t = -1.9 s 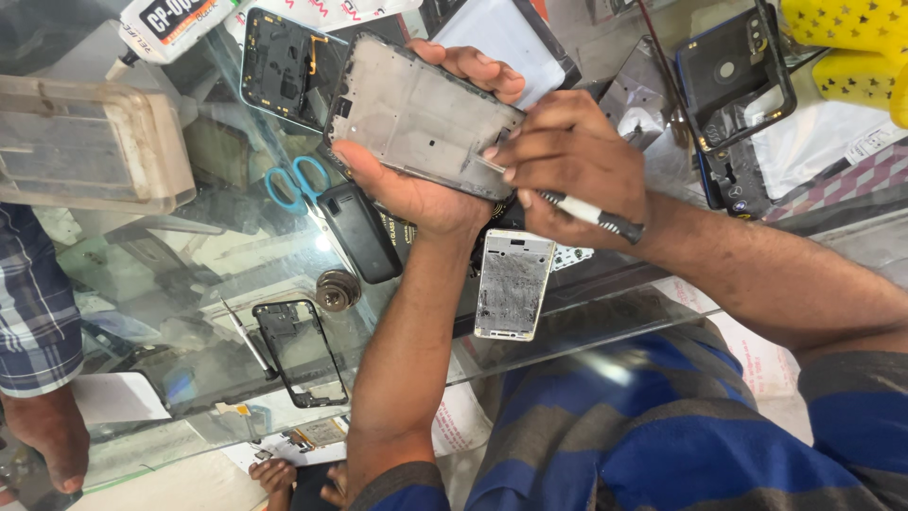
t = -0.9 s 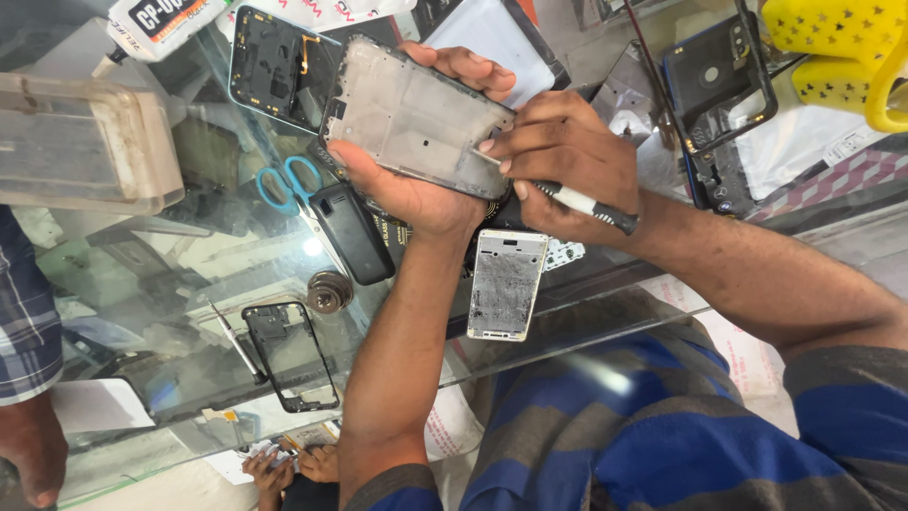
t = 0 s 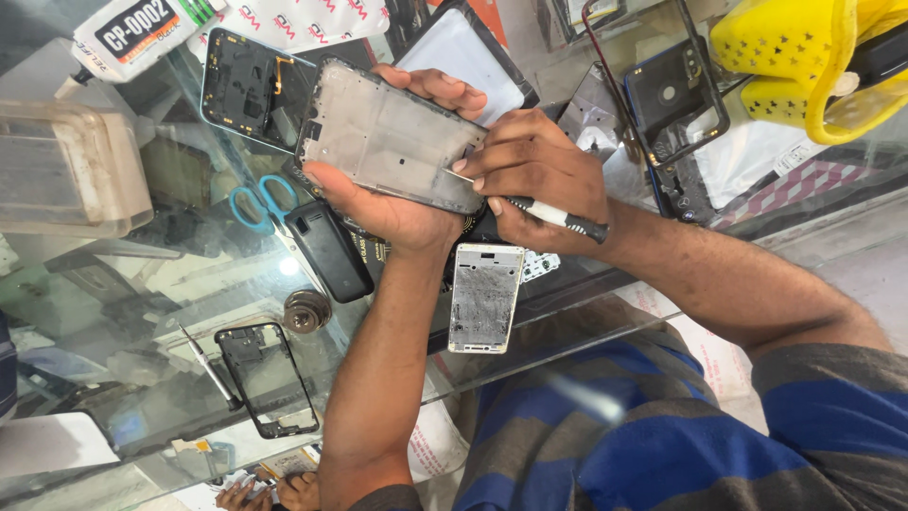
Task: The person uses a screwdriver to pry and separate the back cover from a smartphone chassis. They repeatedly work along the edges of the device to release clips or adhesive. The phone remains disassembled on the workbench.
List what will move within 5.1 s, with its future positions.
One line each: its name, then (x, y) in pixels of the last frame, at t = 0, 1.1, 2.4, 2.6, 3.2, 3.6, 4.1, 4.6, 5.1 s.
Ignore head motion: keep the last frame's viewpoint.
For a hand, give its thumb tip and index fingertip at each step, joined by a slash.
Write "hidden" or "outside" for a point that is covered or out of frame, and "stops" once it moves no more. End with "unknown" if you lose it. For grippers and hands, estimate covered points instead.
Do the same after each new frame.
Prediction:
gray phone chassis with black rim: (396, 136) (383, 145) (358, 160) (354, 163) (357, 171) stops
white and black screwdriver: (529, 206) (524, 207) (503, 217) (501, 213) (497, 226) (496, 229) (496, 229) (497, 222) (496, 232)
left hand: (297, 173)/(405, 88) (280, 185)/(384, 88) (262, 203)/(358, 115) (259, 204)/(353, 117) (262, 208)/(356, 118) (263, 210)/(358, 120) (263, 210)/(362, 126) (264, 208)/(361, 125) (271, 205)/(364, 129)
right hand: (488, 191)/(487, 181) (487, 196)/(478, 189) (473, 212)/(463, 199) (471, 208)/(459, 199) (466, 217)/(458, 211) (465, 221)/(455, 215) stops

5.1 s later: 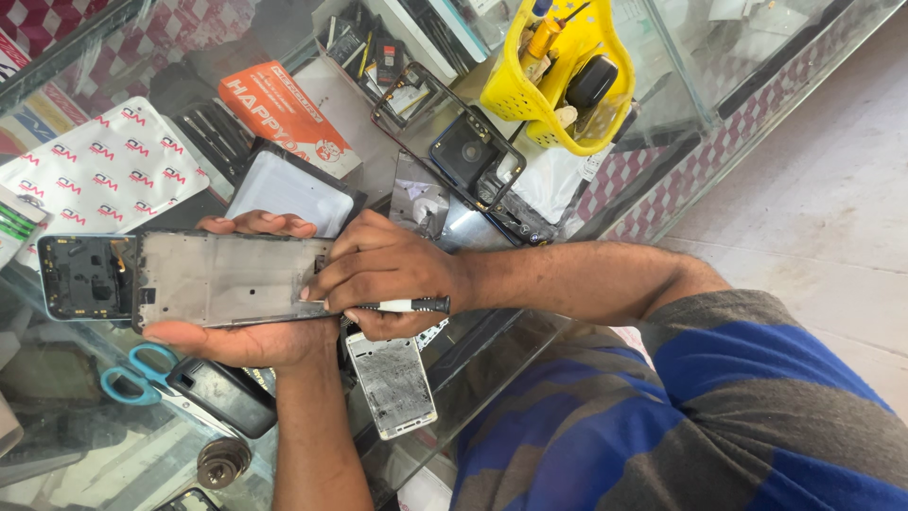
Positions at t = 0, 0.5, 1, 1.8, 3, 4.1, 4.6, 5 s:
gray phone chassis with black rim: (236, 280) (248, 270) (249, 258) (246, 224) stops
white and black screwdriver: (377, 305) (381, 287) (379, 284) (398, 263) (397, 271) (395, 255) (404, 242) (395, 248)
left hand: (143, 333)/(235, 240) (151, 315)/(246, 230) (157, 300)/(256, 221) (144, 261)/(254, 179) (163, 271)/(258, 181) (155, 270)/(255, 177) (158, 267)/(263, 175) (158, 273)/(269, 180)
right hand: (350, 306)/(334, 304) (352, 296)/(331, 288) (350, 296)/(331, 288) (354, 265)/(351, 254) (357, 261)/(353, 259) (359, 254)/(350, 247) (364, 248)/(360, 238) (360, 259)/(353, 249)

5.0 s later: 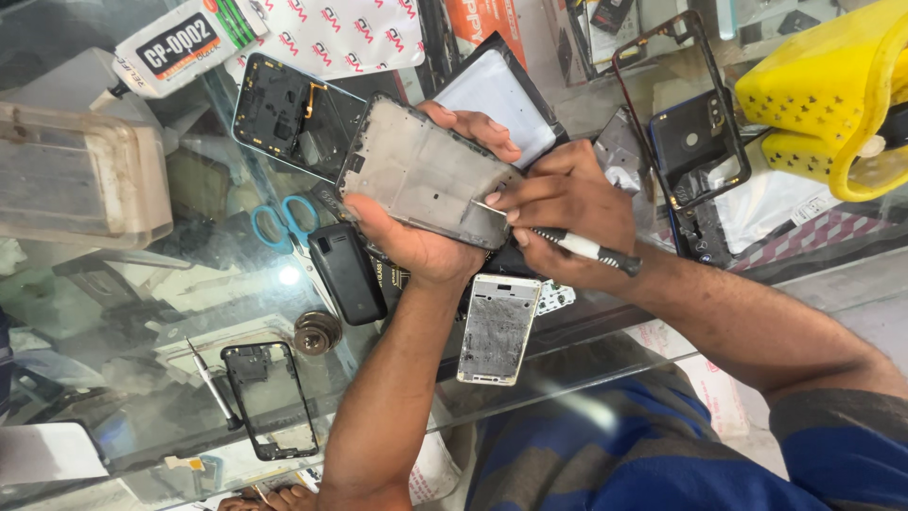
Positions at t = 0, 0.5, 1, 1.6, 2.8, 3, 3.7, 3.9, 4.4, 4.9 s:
gray phone chassis with black rim: (430, 173) (432, 171) (437, 170) (435, 171) (435, 165) (431, 165) (433, 163) (429, 163) (427, 165) (402, 172)
white and black screwdriver: (558, 237) (550, 255) (552, 259) (561, 244) (547, 264) (543, 266) (541, 266) (546, 257) (538, 259) (537, 242)
left hand: (337, 210)/(453, 132) (342, 208)/(457, 133) (346, 207)/(456, 131) (345, 207)/(458, 132) (340, 199)/(450, 120) (336, 198)/(444, 120) (336, 196)/(447, 122) (335, 195)/(446, 121) (326, 193)/(438, 120) (297, 201)/(408, 118)
right hand: (512, 236)/(515, 227) (507, 239)/(512, 234) (512, 236)/(518, 230) (514, 234)/(518, 229) (505, 242)/(507, 239) (505, 235)/(505, 238) (507, 237)/(506, 236) (506, 233)/(505, 232) (501, 236)/(504, 232) (497, 234)/(495, 230)

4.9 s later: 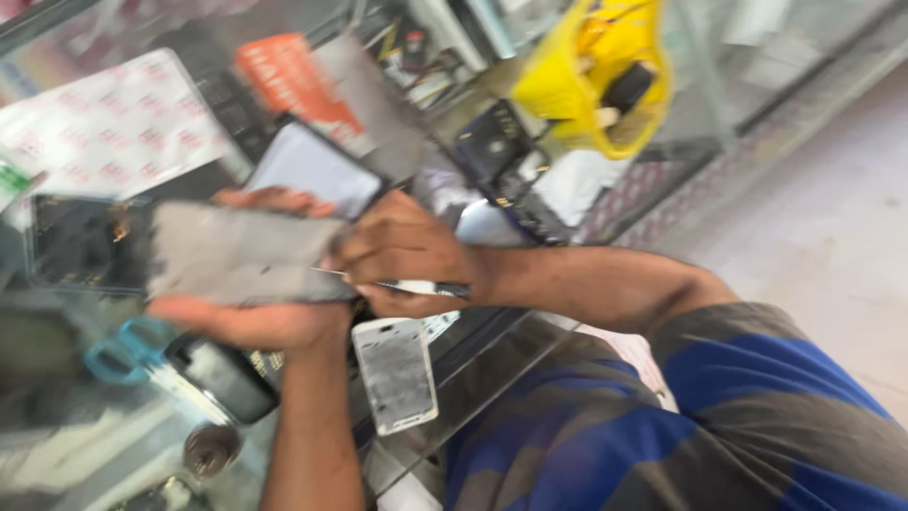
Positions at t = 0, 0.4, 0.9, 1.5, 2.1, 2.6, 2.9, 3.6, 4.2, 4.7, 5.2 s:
gray phone chassis with black rim: (250, 255) (242, 263) (263, 243) (252, 248) (256, 248) (253, 248) (253, 249) (255, 250) (250, 252) (260, 249) (259, 250)
white and black screwdriver: (399, 285) (392, 298) (401, 297) (403, 286) (407, 280) (409, 290) (415, 276) (403, 290) (407, 294) (409, 305) (408, 294)
left hand: (135, 316)/(241, 204) (145, 327)/(246, 223) (158, 304)/(266, 197) (154, 317)/(261, 206) (156, 315)/(272, 207) (149, 316)/(279, 208) (151, 317)/(277, 212) (153, 313)/(278, 214) (151, 310)/(264, 215) (160, 307)/(270, 212) (161, 313)/(270, 213)

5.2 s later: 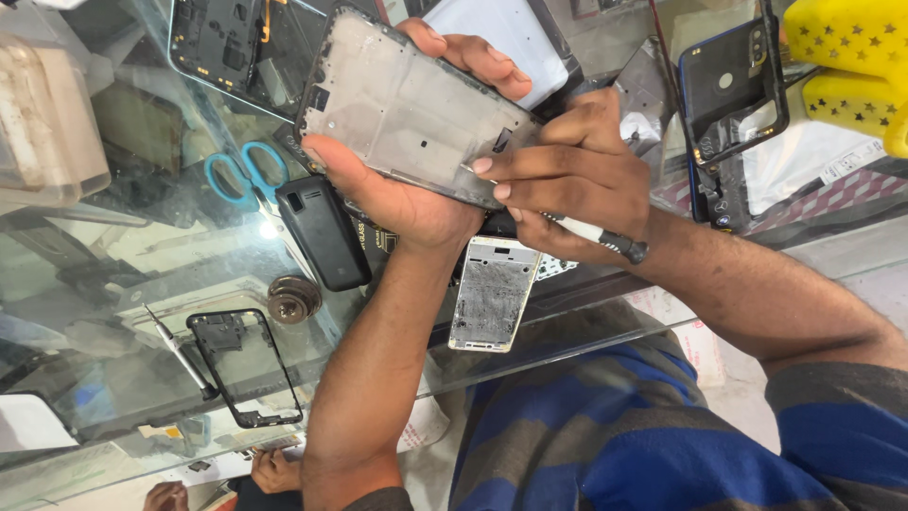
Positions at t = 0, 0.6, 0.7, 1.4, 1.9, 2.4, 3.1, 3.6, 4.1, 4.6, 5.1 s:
gray phone chassis with black rim: (414, 111) (412, 110) (413, 110) (417, 107) (424, 109) (429, 112) (440, 112) (420, 111) (412, 114) stops
white and black screwdriver: (556, 219) (555, 220) (552, 231) (559, 220) (568, 211) (561, 228) (574, 219) (627, 171) (529, 203) (521, 205) (515, 217)
left hand: (294, 154)/(439, 65) (292, 153)/(437, 63) (292, 153)/(435, 63) (296, 144)/(439, 58) (308, 145)/(448, 64) (314, 150)/(452, 65) (322, 168)/(468, 78) (295, 149)/(447, 65) (315, 183)/(437, 69) (280, 166)/(425, 68) (284, 159)/(432, 73)
right hand: (504, 198)/(503, 202) (502, 200)/(503, 204) (503, 199)/(504, 201) (515, 191)/(513, 194) (513, 195)/(514, 195) (511, 198)/(517, 193) (526, 189)/(529, 192) (551, 231)/(547, 171) (497, 207)/(468, 177) (488, 198)/(460, 170) (496, 211)/(466, 191)

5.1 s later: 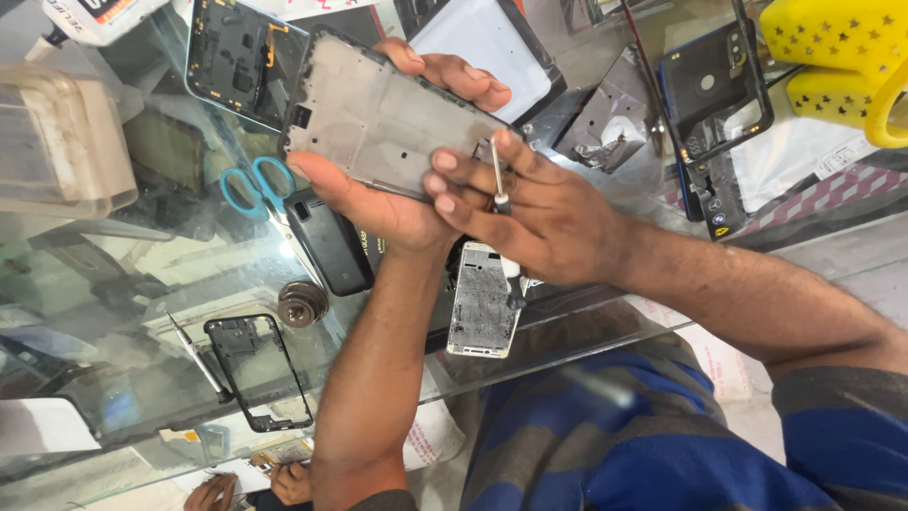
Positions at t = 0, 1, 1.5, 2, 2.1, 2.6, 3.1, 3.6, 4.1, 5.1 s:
gray phone chassis with black rim: (397, 124) (408, 132) (422, 129) (425, 130) (418, 131) (418, 126) (420, 132) (452, 142) (448, 142) (417, 130)
white and black screwdriver: (504, 220) (562, 219) (573, 205) (581, 199) (598, 179) (567, 191) (593, 163) (597, 121) (593, 122) (622, 72)
left hand: (286, 170)/(418, 90) (303, 184)/(429, 87) (329, 196)/(452, 96) (320, 188)/(449, 88) (311, 183)/(441, 85) (313, 180)/(439, 79) (339, 196)/(458, 87) (389, 228)/(499, 89) (385, 228)/(492, 96) (303, 171)/(433, 80)
right hand: (487, 216)/(455, 196) (496, 224)/(489, 215) (506, 209)/(500, 201) (519, 209)/(507, 198) (518, 203)/(521, 189) (512, 232)/(508, 202) (504, 172)/(524, 162) (495, 179)/(539, 116) (491, 188)/(534, 116) (552, 92)/(581, 72)

